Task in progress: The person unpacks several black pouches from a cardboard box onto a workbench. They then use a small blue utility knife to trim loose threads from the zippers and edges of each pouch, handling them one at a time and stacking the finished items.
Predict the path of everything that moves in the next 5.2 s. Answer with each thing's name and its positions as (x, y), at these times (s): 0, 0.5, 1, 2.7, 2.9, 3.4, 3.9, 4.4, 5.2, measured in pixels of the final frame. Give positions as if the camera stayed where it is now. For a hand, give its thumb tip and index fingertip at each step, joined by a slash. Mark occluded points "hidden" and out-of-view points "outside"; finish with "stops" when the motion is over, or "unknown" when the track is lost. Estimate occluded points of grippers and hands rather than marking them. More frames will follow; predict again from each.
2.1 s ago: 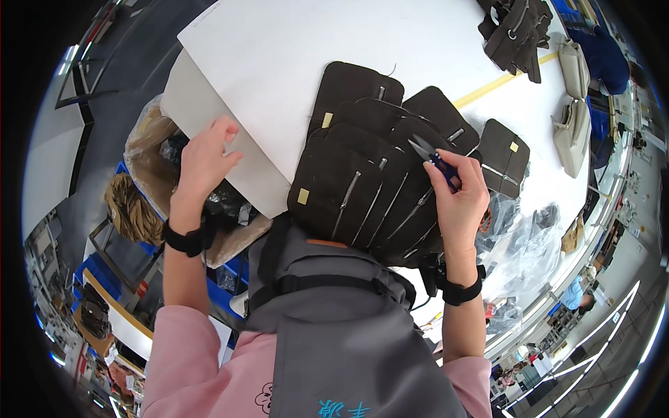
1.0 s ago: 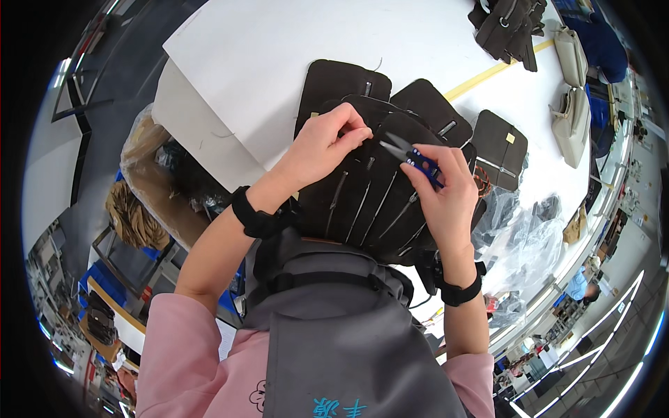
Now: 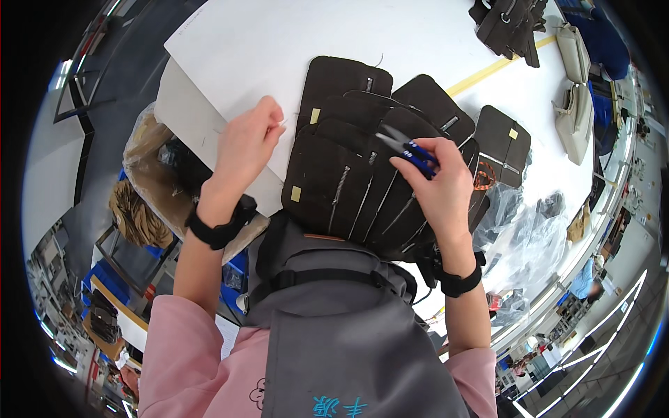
blue thread snips: (409, 150) (369, 165) (360, 166) (445, 179) (438, 178) (435, 177) (465, 144) (455, 131) (461, 162)
black zippered pouch: (326, 186) (326, 200) (345, 199) (523, 163) stops
left hand: (284, 126)/(279, 116) (325, 166)/(321, 155) (331, 144)/(331, 137) (408, 149)/(402, 149) (413, 148)/(402, 152) (414, 147)/(404, 153) (421, 131)/(419, 124) (436, 144)/(433, 136) (435, 139)/(425, 139)
right hand: (401, 157)/(418, 147) (365, 172)/(377, 164) (361, 177)/(371, 159) (443, 186)/(455, 173) (438, 184)/(448, 170) (436, 181)/(443, 169) (453, 146)/(461, 149) (445, 137)/(451, 142) (459, 166)/(469, 158)

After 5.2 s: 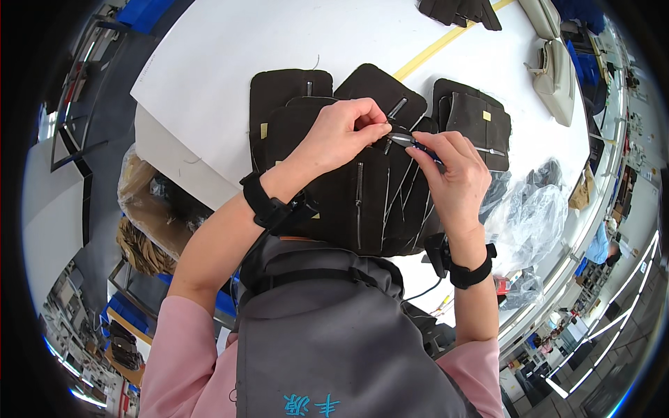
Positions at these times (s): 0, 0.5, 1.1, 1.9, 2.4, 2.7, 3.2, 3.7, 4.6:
blue thread snips: (415, 145) (425, 136) (421, 132) (530, 161) (395, 161) (381, 209) (373, 146) (356, 146) (355, 138)
black zippered pouch: (343, 196) (343, 196) (355, 175) (485, 143) stops
black zippered pouch: hidden (359, 129) (359, 129) (329, 143) (327, 147) (314, 182) (315, 201) stops
left hand: (386, 127)/(377, 130) (259, 126)/(256, 127) (222, 159)/(220, 143) (305, 89)/(298, 74) (303, 93)/(297, 83) (306, 124)/(300, 121) (326, 150)/(324, 138) (318, 131)/(322, 128) (320, 141)/(319, 127)
right hand: (414, 150)/(423, 140) (410, 142)/(427, 135) (413, 139)/(427, 143) (519, 145)/(515, 142) (383, 169)/(401, 169) (375, 210)/(390, 204) (365, 154)/(379, 141) (359, 153)/(366, 138) (356, 142)/(362, 130)

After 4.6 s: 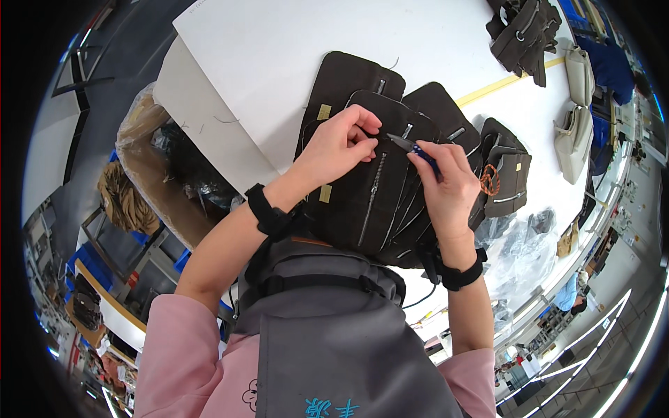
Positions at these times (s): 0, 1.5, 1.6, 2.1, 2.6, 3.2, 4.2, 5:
blue thread snips: (415, 150) (407, 155) (407, 153) (440, 136) (435, 135) (449, 127) (439, 139) (552, 205)
black zippered pouch: (358, 194) (356, 190) (356, 190) (356, 190) (356, 190) (356, 190) (351, 182) (511, 177)
black zippered pouch: (399, 117) (399, 117) (399, 117) (399, 117) (399, 117) (399, 117) hidden (361, 172)
left hand: (374, 140)/(376, 127) (374, 138)/(367, 138) (374, 133)/(367, 132) (402, 112)/(396, 108) (403, 111)/(395, 108) (349, 79)/(345, 73) (387, 133)/(385, 126) (398, 124)/(397, 103)
right hand: (415, 154)/(424, 145) (405, 159)/(416, 152) (409, 156)/(420, 150) (437, 138)/(446, 134) (432, 138)/(443, 134) (437, 131)/(451, 130) (419, 146)/(424, 157) (544, 195)/(540, 197)

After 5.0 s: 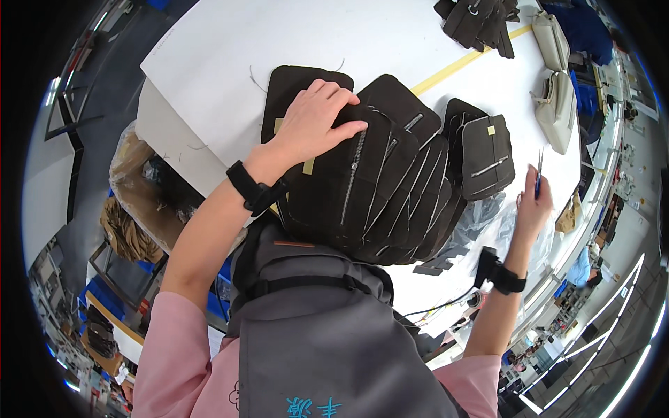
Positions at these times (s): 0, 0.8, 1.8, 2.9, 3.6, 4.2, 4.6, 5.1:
blue thread snips: (538, 178) (424, 145) (389, 168) (378, 158) (411, 143) (419, 149) (409, 158) (421, 151)
black zippered pouch: (326, 176) (316, 196) (323, 194) stops
left hand: (355, 123)/(351, 103) (332, 152)/(328, 146) (361, 141)/(352, 137) (357, 136)/(348, 140) (384, 147)/(383, 136) (380, 135)/(374, 136) (381, 137)/(373, 137) (360, 121)/(356, 123)
right hand: (528, 169)/(525, 171) (408, 147)/(420, 156) (387, 174)/(396, 162) (381, 163)/(388, 154) (399, 149)/(404, 154) (410, 154)/(422, 146) (409, 163)/(417, 155) (412, 155)/(425, 150)

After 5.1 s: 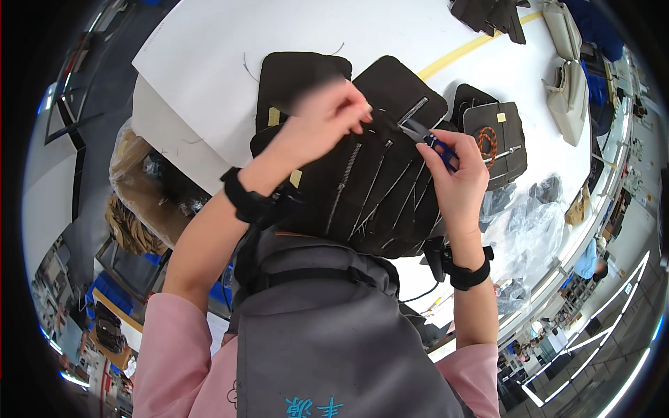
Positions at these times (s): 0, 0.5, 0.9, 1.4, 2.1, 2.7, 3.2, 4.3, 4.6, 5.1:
blue thread snips: (431, 141) (409, 153) (419, 141) (553, 186) (356, 135) (347, 147) (344, 148) (347, 151) (344, 151) (337, 151)
black zippered pouch: (325, 184) (339, 170) (339, 162) (496, 141) (491, 136) stops
black zippered pouch: hidden (270, 156) (288, 165) (313, 178) (302, 197) (290, 198) stops
left hand: (365, 108)/(361, 110) (269, 96)/(265, 82) (308, 109)/(306, 102) (306, 121)/(298, 113) (304, 151)/(302, 138) (310, 154)/(304, 141) (299, 140)/(298, 142) (308, 148)/(307, 135) (305, 142)/(301, 141) (303, 141)/(299, 141)
right hand: (421, 145)/(435, 140) (407, 158)/(416, 153) (410, 145)/(422, 151) (544, 174)/(542, 178) (352, 145)/(362, 138) (339, 155)/(353, 152) (339, 155)/(352, 141) (348, 156)/(355, 145) (345, 156)/(350, 144) (340, 157)/(343, 145)

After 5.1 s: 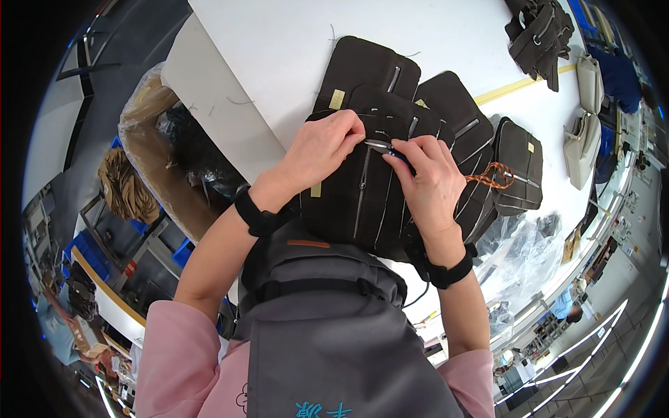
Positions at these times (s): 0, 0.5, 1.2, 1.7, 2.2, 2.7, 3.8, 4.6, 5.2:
blue thread snips: (392, 150) (410, 141) (407, 153) (413, 141) (418, 156) (410, 152) (409, 153) (390, 161) (567, 212)
black zippered pouch: (345, 188) (345, 188) (345, 194) (346, 196) (346, 196) (346, 196) (346, 196) (346, 196) (523, 192)
left hand: (357, 133)/(352, 132) (295, 117)/(294, 109) (365, 133)/(360, 117) (378, 127)/(374, 121) (378, 123)/(374, 125) (379, 125)/(375, 127) (379, 129)/(379, 132) (373, 126)/(375, 132) (320, 105)/(313, 86)
right hand: (393, 157)/(400, 147) (398, 147)/(414, 139) (402, 155)/(408, 148) (403, 145)/(410, 147) (412, 162)/(426, 146) (409, 157)/(418, 146) (410, 155)/(420, 149) (380, 168)/(397, 153) (560, 207)/(559, 205)

